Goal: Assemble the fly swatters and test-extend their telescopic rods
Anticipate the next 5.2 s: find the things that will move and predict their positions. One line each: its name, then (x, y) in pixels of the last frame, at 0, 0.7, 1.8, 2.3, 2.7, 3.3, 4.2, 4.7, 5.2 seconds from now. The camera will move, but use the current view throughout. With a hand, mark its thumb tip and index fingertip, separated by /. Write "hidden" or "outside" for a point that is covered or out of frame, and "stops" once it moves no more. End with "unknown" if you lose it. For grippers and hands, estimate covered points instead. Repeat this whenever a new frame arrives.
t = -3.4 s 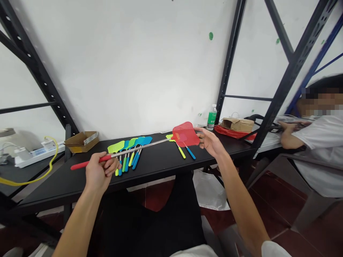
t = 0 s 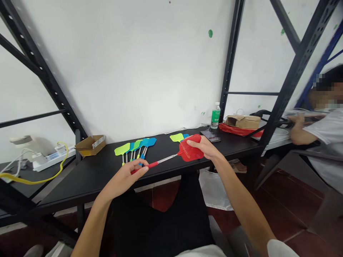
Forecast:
red fly swatter: (173, 156) (175, 152) (172, 146) (173, 146) (167, 146) (169, 145) (174, 145) stops
blue fly swatter: (146, 149) (146, 149) (146, 149) (146, 149) (153, 156) (153, 156) (149, 153) (164, 149) (176, 145)
left hand: (147, 168)/(147, 170) (166, 167)/(167, 168) (172, 177)/(176, 173) (149, 169)/(150, 167) (151, 170)/(151, 168) (150, 170)/(151, 165) (147, 168)/(150, 161) (152, 163)/(155, 158) (157, 166)/(161, 159)
right hand: (188, 142)/(185, 141) (170, 161)/(166, 157) (174, 157)/(173, 154) (171, 165)/(167, 161) (174, 162)/(171, 159) (176, 159)/(175, 158) (177, 160)/(174, 157) (175, 152)/(173, 150) (185, 137)/(184, 140)

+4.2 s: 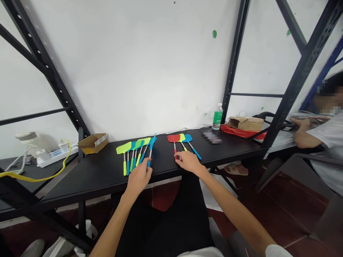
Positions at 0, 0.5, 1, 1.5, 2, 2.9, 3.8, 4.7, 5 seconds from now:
blue fly swatter: (151, 152) (165, 149) (177, 146) (175, 149) (175, 150) (176, 146) (178, 145) (189, 143) (184, 144)
left hand: (148, 167)/(151, 160) (153, 163)/(156, 158) (158, 165)/(162, 159) (161, 165)/(161, 161) (162, 165)/(163, 174) (156, 164)/(156, 160) (147, 164)/(148, 159) (141, 163)/(142, 158) (146, 164)/(149, 159)
right hand: (178, 161)/(175, 157) (176, 152)/(174, 150) (186, 138)/(185, 140) (177, 148)/(176, 144) (177, 149)/(177, 145) (182, 143)/(185, 143) (195, 133)/(193, 132) (207, 129)/(206, 127) (208, 129)/(208, 127)

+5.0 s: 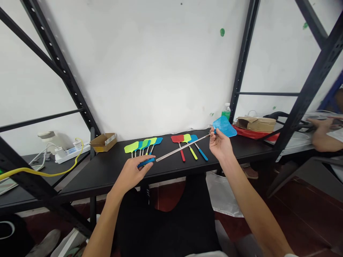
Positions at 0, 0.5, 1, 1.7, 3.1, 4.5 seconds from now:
blue fly swatter: (190, 144) (190, 144) (191, 144) (197, 146) (190, 146) (178, 150)
left hand: (153, 163)/(156, 158) (154, 164)/(157, 159) (156, 164)/(159, 159) (165, 165)/(166, 163) (145, 164)/(145, 166) (144, 162)/(145, 163)
right hand: (216, 130)/(216, 128) (215, 129)/(216, 129) (216, 128)/(214, 129) (215, 133)/(206, 138) (216, 128)/(215, 139) (197, 138)/(195, 144)

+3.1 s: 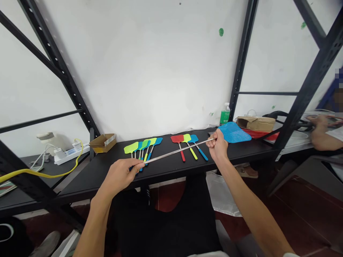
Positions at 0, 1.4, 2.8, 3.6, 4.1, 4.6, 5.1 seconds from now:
blue fly swatter: (190, 146) (178, 150) (170, 150) (170, 148) (166, 149) (159, 149) (160, 148)
left hand: (145, 164)/(145, 166) (144, 163)/(144, 163) (138, 153)/(134, 165) (121, 155)/(121, 165) (130, 154)/(129, 164) (127, 154)/(127, 162) (115, 155)/(120, 162)
right hand: (216, 127)/(215, 139) (197, 138)/(195, 144) (193, 139)/(190, 145) (205, 136)/(202, 138) (198, 140)/(195, 141) (203, 137)/(200, 138) (211, 134)/(208, 135)

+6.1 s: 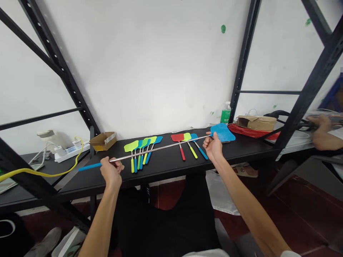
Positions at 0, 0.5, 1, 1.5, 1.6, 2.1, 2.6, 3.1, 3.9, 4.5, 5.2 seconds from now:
blue fly swatter: (163, 147) (175, 147) (173, 141) (171, 146) (170, 145) (166, 147) (179, 149) (180, 150) (177, 153) (168, 140) (174, 145)
right hand: (215, 129)/(208, 134) (205, 132)/(198, 137) (220, 127)/(217, 131) (213, 134)/(212, 133) (213, 133)/(212, 132) (196, 139)/(197, 137) (208, 137)/(206, 134) (207, 136)/(203, 131) (190, 143)/(187, 139) (207, 132)/(207, 128) (205, 135)/(204, 133)

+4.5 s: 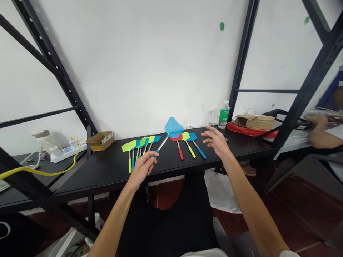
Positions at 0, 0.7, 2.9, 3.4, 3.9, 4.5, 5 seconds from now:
blue fly swatter: (166, 140) (173, 145) (170, 143) stops
blue fly swatter: (151, 146) (151, 146) (151, 146) (151, 146) (150, 145) (172, 142) (174, 148)
left hand: (156, 159)/(160, 157) (174, 155)/(175, 151) unknown

